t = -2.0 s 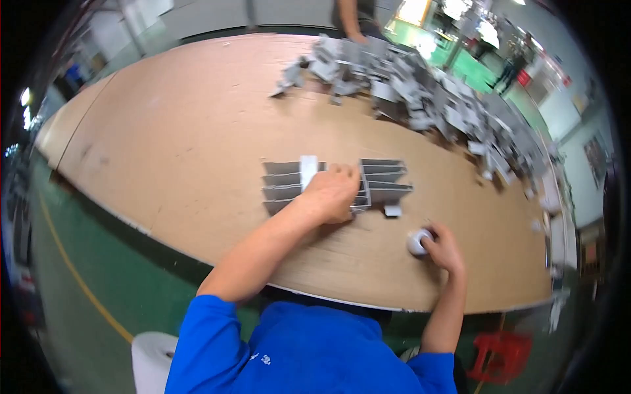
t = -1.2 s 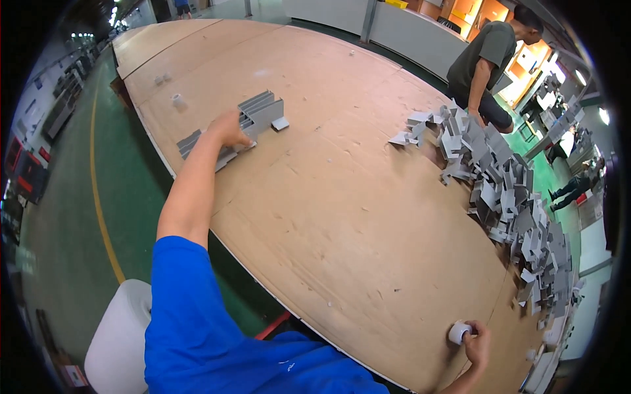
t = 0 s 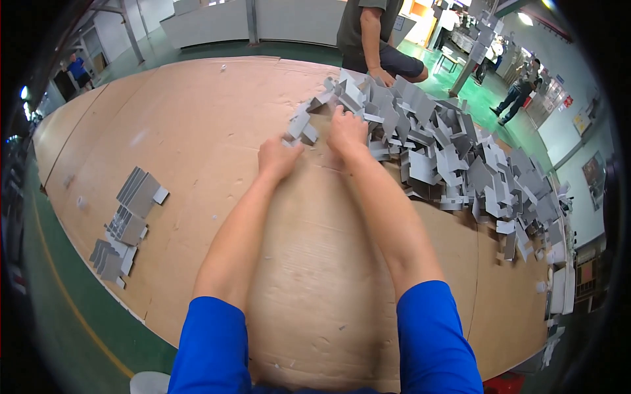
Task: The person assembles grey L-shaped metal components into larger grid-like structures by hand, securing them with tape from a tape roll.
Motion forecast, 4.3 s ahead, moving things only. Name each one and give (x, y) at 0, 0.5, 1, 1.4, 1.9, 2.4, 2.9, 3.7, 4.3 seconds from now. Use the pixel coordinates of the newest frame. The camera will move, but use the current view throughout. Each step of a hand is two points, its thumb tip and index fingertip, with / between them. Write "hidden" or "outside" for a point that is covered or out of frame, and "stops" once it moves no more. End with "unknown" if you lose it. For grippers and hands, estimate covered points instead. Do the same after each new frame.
grey stepped metal bracket: (306, 120) (263, 169) (241, 274) (205, 280) (400, 282) (426, 287) (402, 265) (336, 270) (375, 274)
stack of nested grey metal brackets: (350, 100) (332, 122) (345, 245) (332, 288) (344, 316) (344, 316) (344, 316) (323, 298) (349, 338)
left hand: (300, 144)/(287, 142) (232, 197)/(234, 196) (215, 321)/(219, 309) (194, 349)/(194, 324) (366, 355)/(366, 325) (375, 360)/(381, 334) (358, 364)/(356, 330) (318, 277)/(318, 270) (355, 320)/(350, 267)
right hand: (333, 133)/(343, 105) (358, 131)/(361, 121) (384, 272)/(386, 241) (349, 333)/(356, 301) (408, 323)/(420, 277) (450, 309)/(423, 279) (419, 269)/(404, 251) (345, 271)/(337, 268) (361, 323)/(387, 245)

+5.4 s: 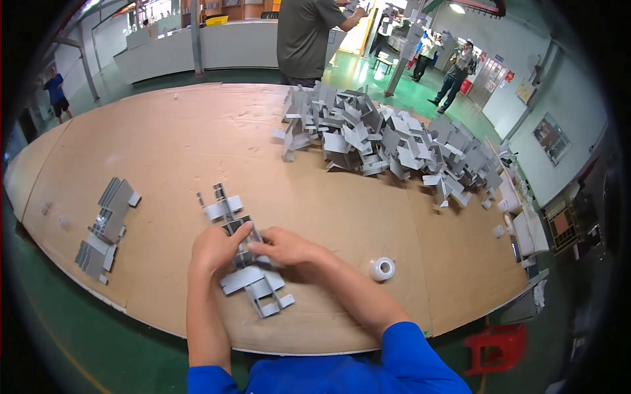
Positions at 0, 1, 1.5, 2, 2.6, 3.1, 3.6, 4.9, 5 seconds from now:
stack of nested grey metal brackets: (244, 251) (225, 242) (207, 247) (200, 247) (204, 247) (207, 246) (207, 243) (200, 240) (201, 239)
grey stepped metal bracket: (296, 136) (290, 131) (246, 167) (217, 232) (216, 245) hidden hidden hidden hidden
left hand: (250, 229)/(227, 249) (251, 233)/(230, 259) (223, 222)/(210, 253) (214, 218)/(205, 246) (221, 221)/(205, 240) (222, 224)/(204, 244) (226, 222)/(207, 241) (210, 220)/(206, 207) (211, 220)/(208, 207)
right hand: (250, 246)/(255, 247) (288, 143)/(291, 153) (292, 180)/(284, 188) (247, 268)/(253, 272) (239, 300)/(240, 274) (295, 271)/(313, 248) (303, 274)/(299, 272) (264, 164)/(278, 158) (264, 155)/(281, 148)

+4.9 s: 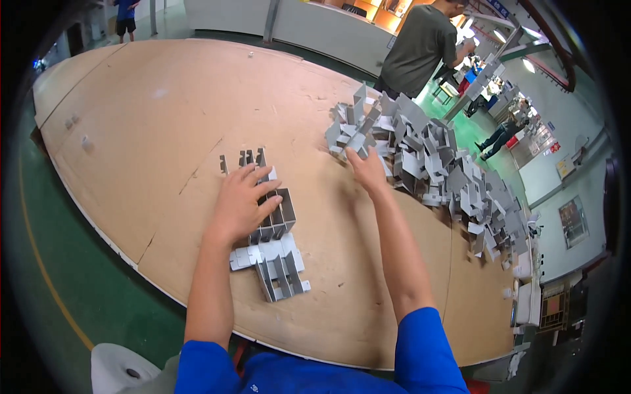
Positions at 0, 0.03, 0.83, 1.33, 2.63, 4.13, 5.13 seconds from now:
roll of clear tape: (418, 297) (418, 297) (418, 297) (418, 297) (418, 297) (410, 301) (384, 325)
stack of nested grey metal brackets: (266, 223) (268, 223) (266, 225) (271, 225) (342, 215) (358, 233) (358, 233)
grey stepped metal bracket: (363, 126) (364, 126) (341, 181) (296, 221) hidden hidden hidden
left hand: (274, 201)/(273, 185) (275, 201)/(275, 185) (276, 198)/(276, 182) (272, 194)/(270, 168) (332, 238)/(332, 199) (208, 248)/(205, 243) (367, 320)/(367, 314)
right hand: (341, 160)/(352, 158) (342, 150)/(356, 149) (354, 228)/(341, 234) (303, 284)/(304, 263) (351, 243)/(382, 167) (416, 297)/(422, 283) (381, 322)/(376, 309)

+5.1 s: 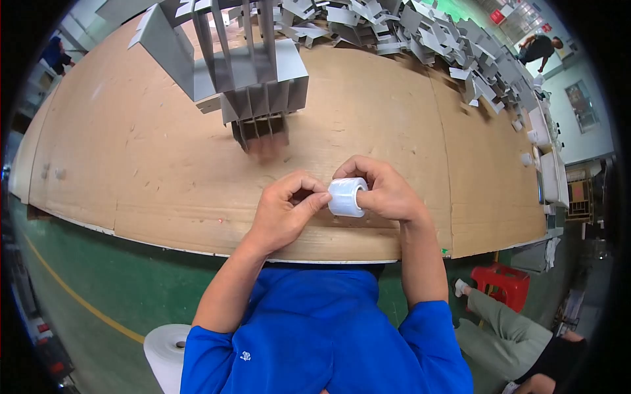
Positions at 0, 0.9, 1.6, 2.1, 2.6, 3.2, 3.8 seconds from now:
roll of clear tape: (347, 197) (389, 128) (224, 27) (222, 28) (271, 53) (337, 99) (325, 146)
stack of nested grey metal brackets: (254, 89) (254, 89) (254, 89) (254, 89) (259, 81) (269, 76) (287, 69)
left hand: (324, 196)/(323, 188) (194, 148)/(210, 146) (207, 29)/(217, 17) (209, 33)/(219, 37) (218, 89)/(221, 88) (317, 109)/(233, 78) (317, 107)/(246, 74)
right hand: (350, 196)/(339, 181) (392, 128)/(371, 118) (251, 16)/(222, 29) (242, 24)/(225, 37) (328, 42)/(312, 40) (347, 91)/(328, 78) (345, 132)/(327, 121)

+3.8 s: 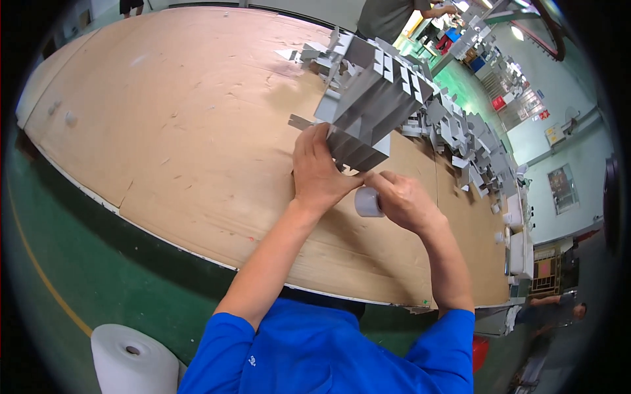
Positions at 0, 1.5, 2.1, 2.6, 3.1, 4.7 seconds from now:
roll of clear tape: (370, 202) (388, 212) (389, 186) (389, 161) (404, 235) (476, 285)
stack of nested grey metal brackets: (355, 133) (404, 160) (406, 189) (416, 180) (408, 182) (354, 181)
left hand: (362, 169)/(325, 123) (391, 189)/(387, 138) (384, 211)/(403, 164) (389, 209)/(404, 166) (387, 204)/(404, 160) (377, 203)/(381, 190)
right hand: (381, 195)/(373, 183) (409, 221)/(398, 199) (441, 201)/(440, 195) (411, 181)/(401, 159) (402, 232)/(402, 222) (466, 217)/(461, 224)

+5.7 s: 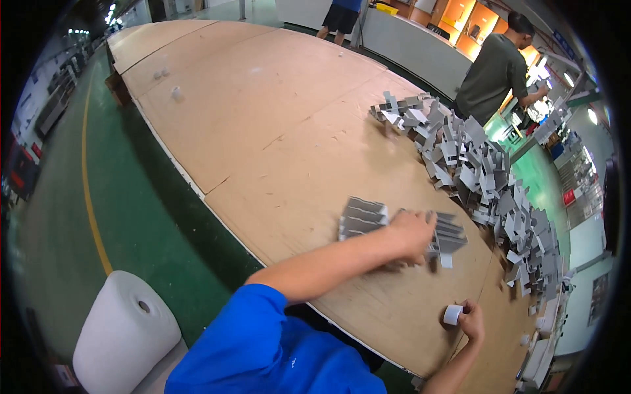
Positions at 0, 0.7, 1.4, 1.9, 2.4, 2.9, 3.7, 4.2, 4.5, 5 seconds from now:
roll of clear tape: (455, 315) (445, 298) (451, 296) stops
stack of nested grey metal brackets: (402, 232) (224, 121) stops
small stack of nested grey metal brackets: hidden (394, 103) (403, 103) (393, 105) (355, 133) (353, 206) (378, 233) (380, 234) (375, 231) (359, 212)
grey stepped metal bracket: hidden (405, 107) (405, 107) (414, 110) (438, 119) (444, 176) (403, 245) (412, 246) (410, 245) (393, 217)
left hand: (415, 258)/(428, 211) (235, 128)/(224, 100) (396, 123)/(384, 107) (376, 112)/(380, 108) (336, 157)/(336, 144) (342, 251)/(330, 224) (366, 284)/(352, 250) (356, 269)/(337, 249) (376, 213)/(360, 227) (364, 184)/(367, 188)
right hand: (458, 313)/(457, 310) (451, 302)/(452, 292) (395, 129)/(416, 140) (403, 130)/(416, 131) (428, 160)/(422, 144) (423, 194)/(419, 180) (380, 262)/(377, 253) (401, 248)/(398, 239) (395, 230)/(380, 236) (371, 204)/(369, 198)

